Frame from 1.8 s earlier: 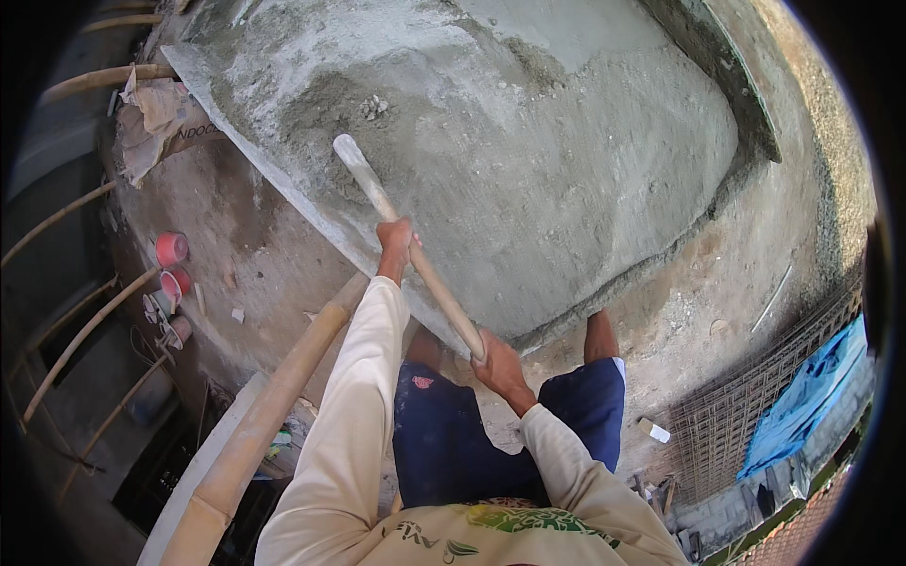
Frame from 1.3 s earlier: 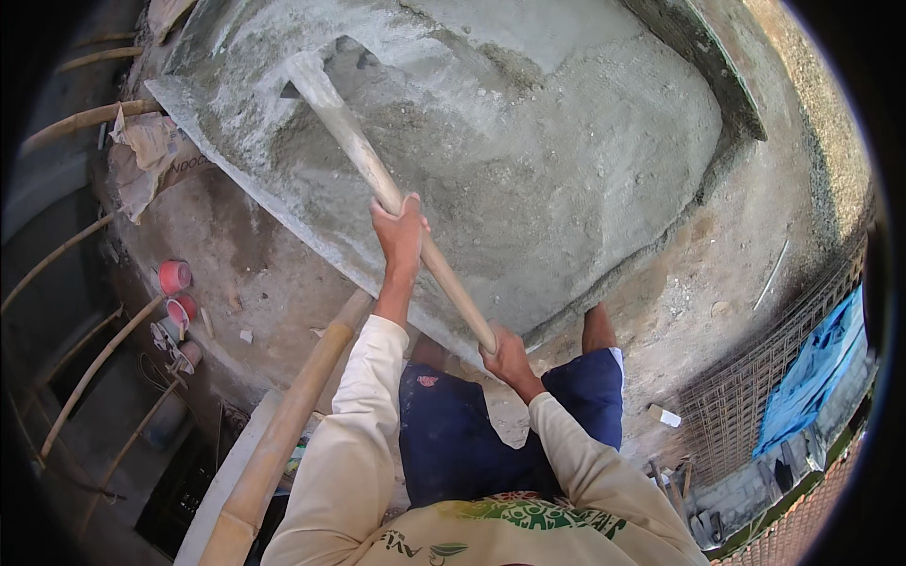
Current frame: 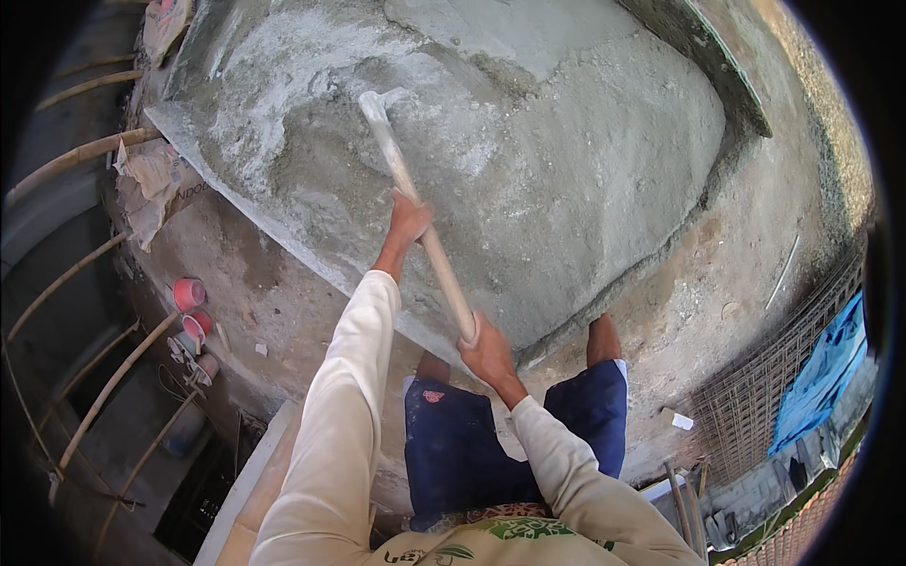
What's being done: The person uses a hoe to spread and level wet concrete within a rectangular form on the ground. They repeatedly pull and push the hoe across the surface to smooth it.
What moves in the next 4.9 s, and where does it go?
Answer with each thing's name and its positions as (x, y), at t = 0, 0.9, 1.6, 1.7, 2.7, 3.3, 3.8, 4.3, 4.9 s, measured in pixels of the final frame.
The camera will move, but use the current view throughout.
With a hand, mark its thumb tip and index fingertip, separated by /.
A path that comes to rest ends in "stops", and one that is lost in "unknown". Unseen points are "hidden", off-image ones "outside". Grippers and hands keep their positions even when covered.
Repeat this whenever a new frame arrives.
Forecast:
wooden-handled hoe: (405, 188) (442, 125) (310, 145) (308, 149) (547, 251) (287, 244) (439, 304) (363, 236) (411, 197)
left hand: (430, 206)/(401, 193) (463, 157)/(424, 140) (368, 169)/(326, 155) (339, 166)/(284, 148) (572, 247)/(564, 253) (310, 246)/(273, 238) (449, 283)/(444, 284) (386, 224)/(381, 225) (437, 211)/(392, 186)
right hand: (462, 340)/(472, 324) (469, 256)/(483, 240) (430, 330)/(437, 317) (398, 314)/(405, 299) (667, 415)/(673, 406) (371, 359)/(375, 341) (567, 416)/(572, 398) (541, 365)/(542, 350) (473, 318)/(483, 298)

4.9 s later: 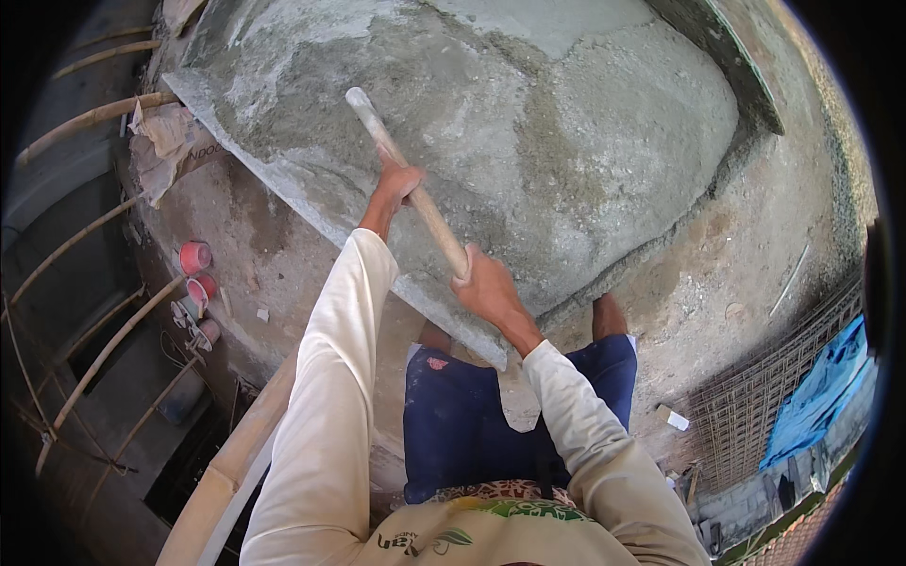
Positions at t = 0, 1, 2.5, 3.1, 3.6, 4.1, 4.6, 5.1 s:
wooden-handled hoe: (396, 160) (302, 52) (362, 70) (443, 197) (301, 52) (404, 174) (388, 65) (551, 178)
left hand: (423, 176)/(380, 153) (326, 62)/(265, 49) (364, 60)/(351, 50) (472, 231)/(462, 225) (320, 69)/(294, 48) (428, 180)/(410, 178) (415, 90)/(375, 71) (576, 190)/(564, 187)
right hand: (455, 280)/(465, 260) (372, 172)/(386, 152) (367, 128)/(376, 116) (483, 375)/(497, 372) (316, 125)/(323, 111) (457, 324)/(470, 311) (401, 191)/(411, 183) (568, 331)/(573, 322)

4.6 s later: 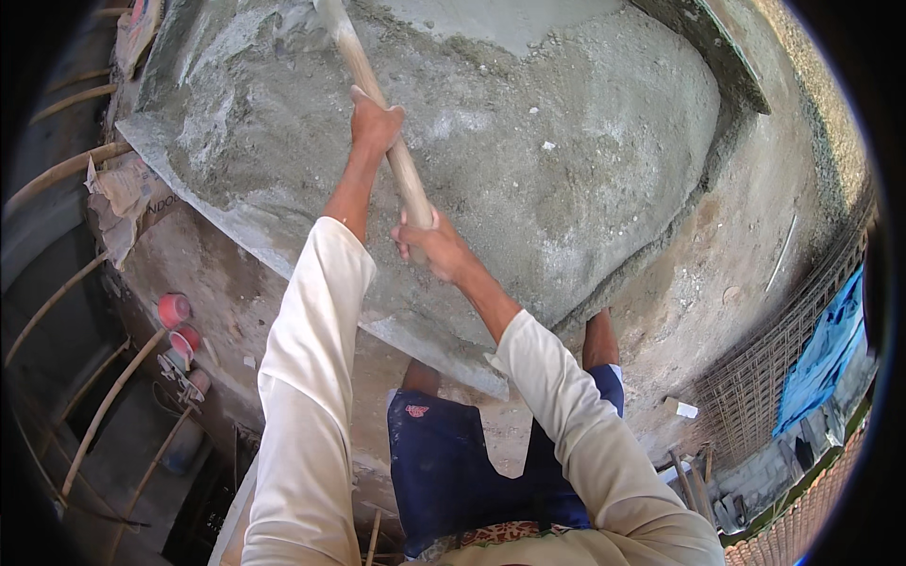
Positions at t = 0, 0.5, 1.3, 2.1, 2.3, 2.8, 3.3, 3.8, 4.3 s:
wooden-handled hoe: (367, 82) (561, 204) (242, 143) (530, 303) (632, 292) (211, 129) (254, 203) (435, 189) (465, 144)
left hand: (399, 109)/(352, 90) (588, 215)/(572, 210) (274, 163)/(229, 144) (469, 233)/(466, 247) (608, 253)/(602, 260) (234, 115)/(186, 118) (289, 240)/(246, 215) (407, 151)/(409, 165) (500, 140)/(494, 144)
right hand: (392, 230)/(402, 219) (588, 374)/(592, 362) (294, 262)/(298, 245) (689, 426)/(687, 405) (773, 396)/(777, 388) (393, 326)/(401, 303) (310, 306)/(312, 291) (615, 305)/(607, 281) (625, 366)/(632, 349)

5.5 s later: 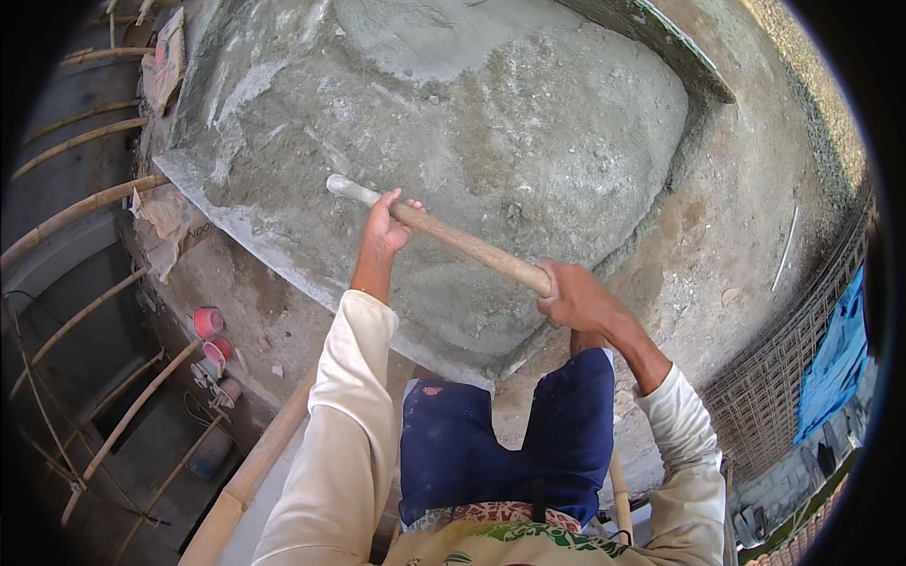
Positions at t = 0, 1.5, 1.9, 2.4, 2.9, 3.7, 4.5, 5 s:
wooden-handled hoe: (406, 215) (351, 258) (464, 229) (239, 238) (327, 290) (356, 217) (346, 300) (465, 266)
left hand: (397, 189)/(397, 195) (382, 251)/(376, 249) (483, 210)/(476, 215) (260, 239)/(232, 227) (359, 304)/(347, 298) (380, 204)/(379, 206) (385, 305)/(363, 299) (479, 226)/(478, 230)
right hand: (541, 306)/(543, 285) (434, 347)/(439, 326) (656, 401)/(665, 380) (299, 301)/(296, 284) (393, 386)/(393, 364) (505, 393)/(509, 358) (392, 402)/(411, 370) (707, 420)/(705, 383)

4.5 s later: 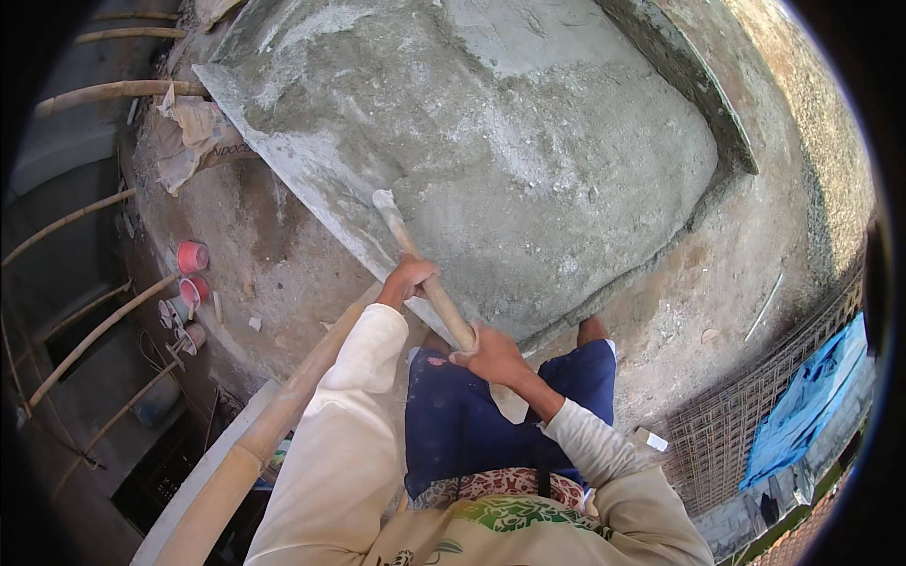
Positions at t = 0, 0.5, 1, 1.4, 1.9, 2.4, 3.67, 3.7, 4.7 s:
wooden-handled hoe: (408, 249) (574, 237) (397, 180) (525, 204) (571, 318) (608, 217) (580, 331) (571, 349) (540, 274)
left hand: (438, 265)/(408, 256) (567, 212)/(563, 215) (393, 172)/(394, 176) (484, 165)/(484, 175) (592, 317)/(587, 318) (618, 221)/(614, 221) (616, 336)/(606, 328) (607, 359)/(596, 350) (559, 289)/(553, 282)
right hand: (453, 355)/(471, 329) (744, 375)/(745, 347) (479, 254)/(474, 241) (657, 306)/(647, 281) (597, 474)/(602, 464) (590, 383)/(601, 371) (607, 461)/(610, 456) (604, 480)/(607, 475) (610, 447)/(615, 445)

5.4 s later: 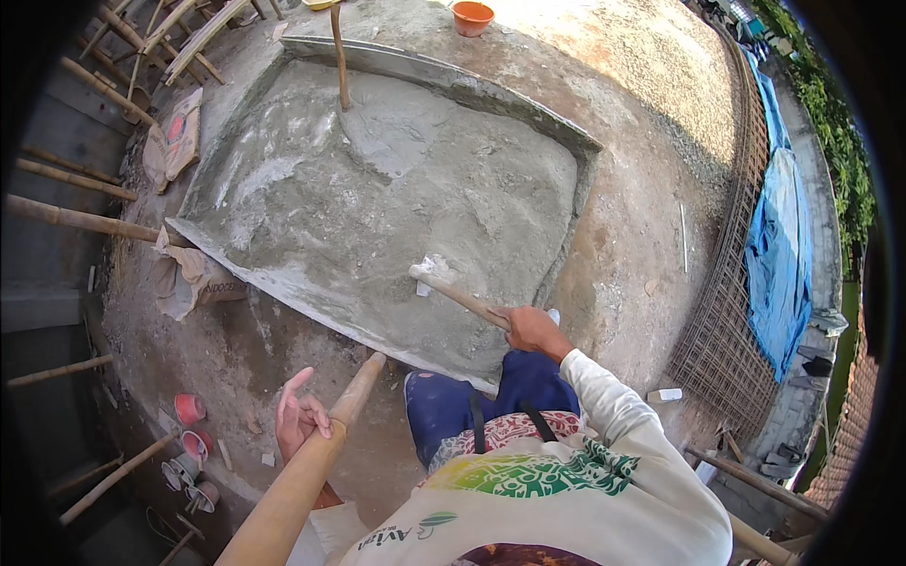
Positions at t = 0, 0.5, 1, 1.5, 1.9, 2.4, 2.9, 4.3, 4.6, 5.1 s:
wooden-handled hoe: (460, 297) (444, 342) (433, 362) (420, 360) (413, 322) (290, 292) (281, 269) (233, 245) (280, 253) (285, 211)
left hand: (276, 394)/(302, 369) (292, 378)/(324, 367) (298, 372)/(322, 346) (378, 351)/(399, 340) (418, 337)/(426, 333) (291, 325)/(291, 322) (275, 302)/(279, 307) (244, 256)/(241, 256) (295, 237)/(294, 245) (298, 212)/(296, 214)
right hand: (512, 333)/(494, 308) (471, 413)/(475, 396) (454, 397)/(467, 383) (412, 356)/(426, 343) (488, 422)/(491, 412) (301, 365)/(314, 359) (260, 306)/(278, 309) (199, 302)/(220, 285) (266, 293)/(282, 274) (257, 308)/(271, 306)

